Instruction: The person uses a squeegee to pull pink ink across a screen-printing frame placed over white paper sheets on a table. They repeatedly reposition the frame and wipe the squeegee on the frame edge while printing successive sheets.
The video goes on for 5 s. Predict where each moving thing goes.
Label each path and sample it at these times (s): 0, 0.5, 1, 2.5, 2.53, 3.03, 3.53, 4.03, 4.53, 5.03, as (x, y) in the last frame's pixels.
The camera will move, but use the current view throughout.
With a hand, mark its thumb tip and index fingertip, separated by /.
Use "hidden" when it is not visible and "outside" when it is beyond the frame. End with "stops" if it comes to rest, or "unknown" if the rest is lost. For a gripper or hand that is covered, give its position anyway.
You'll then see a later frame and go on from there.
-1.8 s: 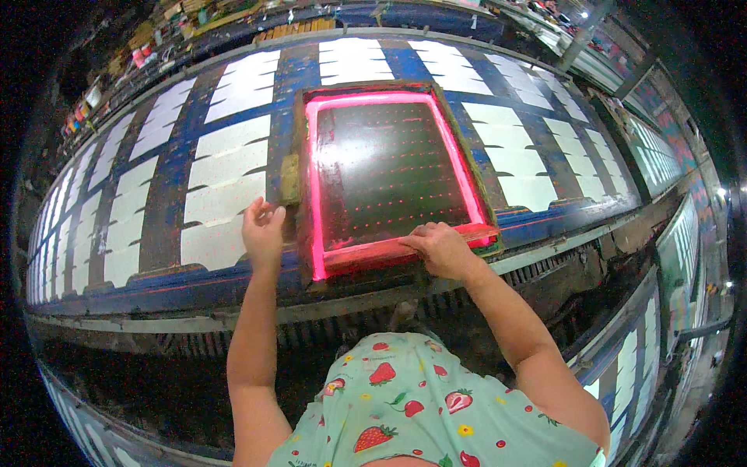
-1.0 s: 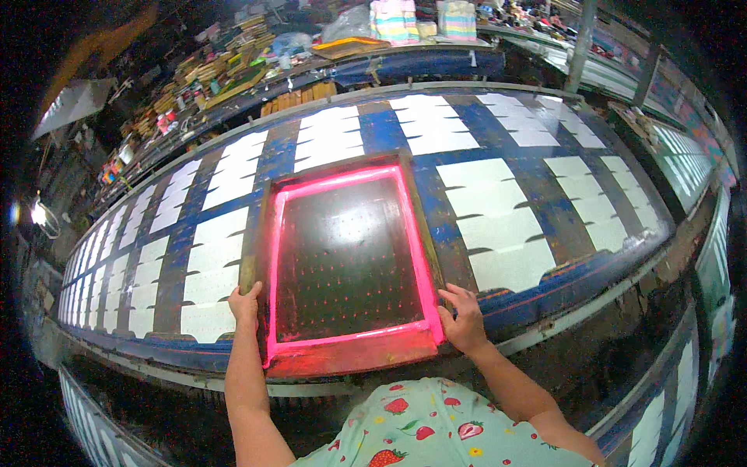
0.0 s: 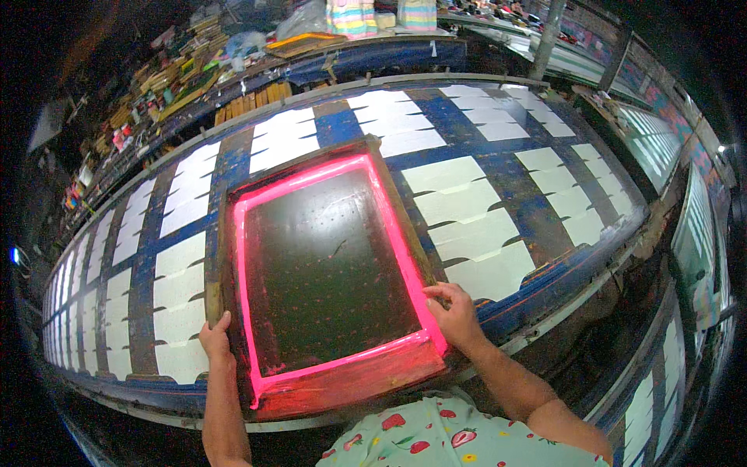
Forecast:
wooden screen-printing frame with pink ink: (327, 274) (423, 240) (463, 227) (461, 238) stops
ink-stained wooden squeegee: (354, 378) (457, 340) (501, 324) (490, 263) (486, 254) (441, 169) (433, 155) (459, 197) (508, 291) (519, 315)
left hand: (228, 311)/(224, 307) (327, 282)/(315, 282) (392, 271)/(376, 271) (390, 270)/(372, 263) (390, 270)/(371, 262) (385, 279)/(369, 273) (386, 282)/(369, 278) (385, 275)/(370, 269) (393, 262)/(372, 260) (391, 267)/(372, 268)
right hand: (427, 302)/(427, 291) (510, 258)/(509, 254) (546, 249)/(543, 245) (504, 267)/(489, 257) (498, 256)/(483, 247) (447, 172)/(438, 167) (441, 155)/(431, 153) (468, 200)/(455, 197) (518, 297)/(502, 287) (520, 337)/(513, 316)

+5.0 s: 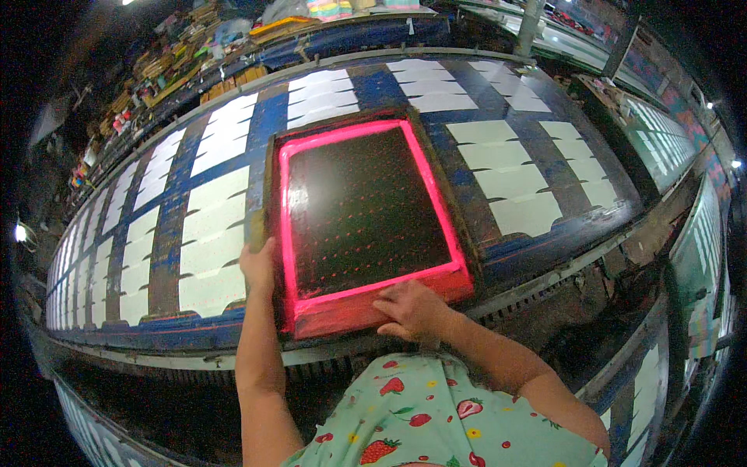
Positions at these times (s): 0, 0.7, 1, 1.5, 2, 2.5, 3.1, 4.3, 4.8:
wooden screen-printing frame with pink ink: (364, 214) (363, 216) (364, 222) (395, 199) (476, 189) (498, 186) stops
ink-stained wooden squeegee: (385, 306) (383, 311) (387, 313) (428, 290) (523, 267) (544, 255) (548, 242) (491, 141) (474, 113)
left hand: (272, 239)/(261, 239) (265, 245)/(259, 248) (266, 248)/(260, 250) (286, 224)/(279, 224) (410, 205)/(395, 206) (441, 200)/(429, 201) (448, 198)/(430, 205) (441, 203)/(424, 199) (440, 208)/(424, 204)
right hand: (382, 332)/(379, 306) (456, 249)/(455, 232) (458, 246)/(456, 237) (488, 217)/(488, 214) (555, 207)/(554, 204) (572, 211)/(573, 198) (557, 248)/(545, 238) (495, 143)/(483, 135) (477, 114)/(467, 110)

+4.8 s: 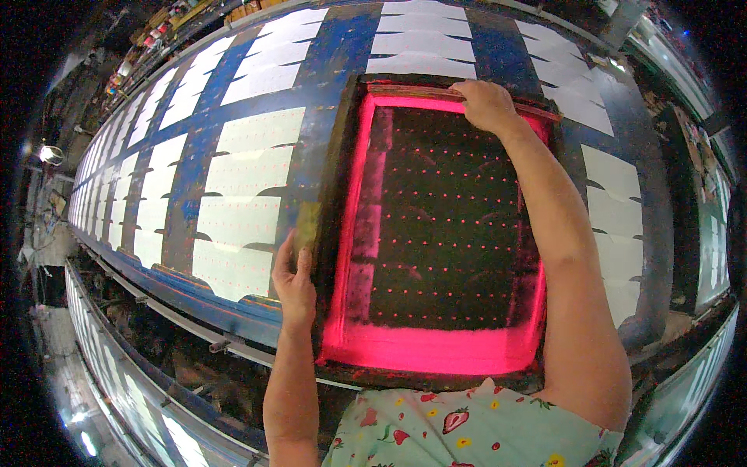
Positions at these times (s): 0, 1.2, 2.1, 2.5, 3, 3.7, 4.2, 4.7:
wooden screen-printing frame with pink ink: (441, 222) (441, 222) (451, 226) (446, 228) (484, 233) (592, 246) (604, 250) (605, 243)
ink-stained wooden squeegee: (462, 97) (441, 349) (435, 356) (430, 362) (470, 366) (589, 355) (581, 347) (607, 341)
left hand: (305, 248)/(297, 230) (337, 234)/(313, 215) (312, 231)/(300, 225) (318, 238)/(310, 230) (331, 232)/(325, 222) (536, 258)/(525, 251) (554, 264)/(538, 253) (556, 256)/(528, 247)
right hand: (464, 101)/(452, 90) (446, 358)/(433, 341) (545, 320)/(558, 301) (539, 304)/(543, 290) (573, 301)/(576, 290) (641, 295)/(642, 289) (632, 332)/(641, 317) (610, 351)/(606, 336)

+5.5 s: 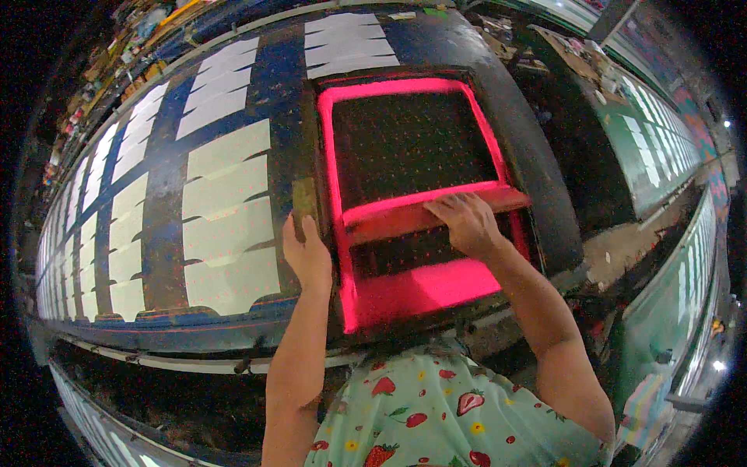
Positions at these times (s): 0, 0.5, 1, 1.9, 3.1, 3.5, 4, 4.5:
wooden screen-printing frame with pink ink: (418, 193) (418, 193) (418, 193) (418, 193) (400, 179) (262, 246) (188, 426) outside
ink-stained wooden squeegee: (438, 212) (405, 99) (403, 85) (447, 286) (439, 286) (369, 329) (280, 423) outside
left hand: (308, 216)/(296, 211) (300, 231)/(284, 228) (299, 230)/(289, 226) (326, 211)/(299, 215) (301, 210)/(280, 218) (180, 345)/(181, 344) outside outside
right hand: (448, 219)/(429, 204) (409, 102)/(394, 90) (407, 84)/(395, 78) (459, 296)/(446, 278) (531, 182)/(523, 169) (428, 137)/(412, 107) (142, 326)/(128, 302) (148, 434)/(141, 432)

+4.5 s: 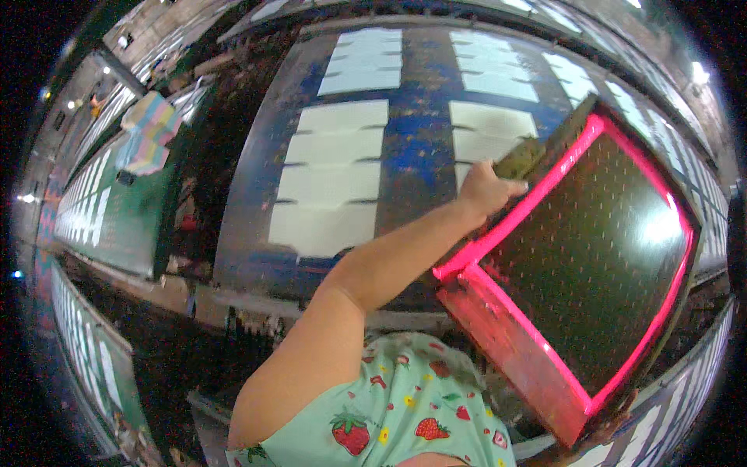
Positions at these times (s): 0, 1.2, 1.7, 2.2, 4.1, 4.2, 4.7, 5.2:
wooden screen-printing frame with pink ink: (584, 269) (323, 180) (335, 184) (333, 189) stops
ink-stained wooden squeegee: (511, 358) (303, 284) (322, 286) (312, 283) (350, 98) (350, 99) (336, 155) (314, 272)
left hand: (522, 188)/(512, 172) (241, 196)/(237, 193) (251, 195)/(248, 189) (250, 196)/(249, 193) (228, 206)/(236, 205) (228, 207)/(237, 207) (236, 199)/(242, 197) (253, 191)/(245, 186)
right hand: (626, 412)/(640, 395) (426, 220)/(423, 207) (444, 228)/(446, 212) (328, 307)/(319, 290) (354, 99)/(346, 92) (353, 100)/(346, 92) (339, 157)/(332, 149) (318, 281)/(312, 265)

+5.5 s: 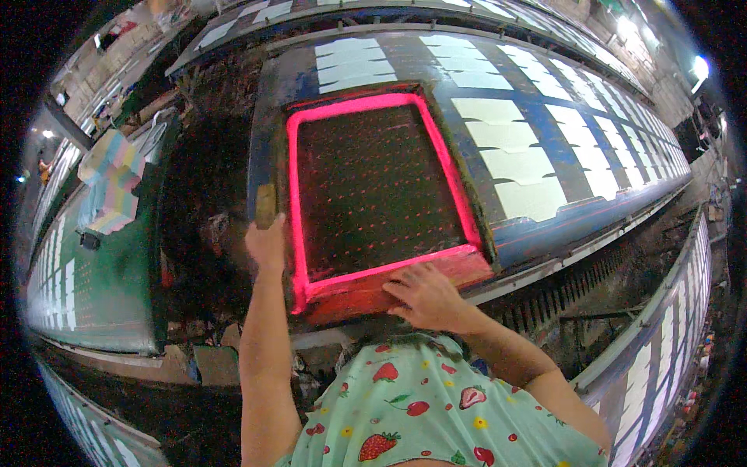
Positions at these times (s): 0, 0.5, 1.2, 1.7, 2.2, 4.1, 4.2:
wooden screen-printing frame with pink ink: (379, 196) (370, 195) (381, 187) (440, 168) (506, 164) (514, 173) (514, 173)
ink-stained wooden squeegee: (400, 290) (379, 297) (400, 291) (469, 259) (540, 244) (530, 186) (527, 181)
left hand: (279, 215)/(266, 217) (265, 219)/(254, 224) (269, 223)/(261, 223) (326, 187)/(309, 185) (435, 178)/(418, 175) (450, 170)/(428, 167) (449, 178)/(429, 174)
right hand: (393, 309)/(390, 285) (488, 236)/(488, 217) (481, 228)/(479, 220) (529, 199)/(525, 196) (574, 198)/(571, 196) (539, 191)/(527, 181) (536, 186)/(523, 175)

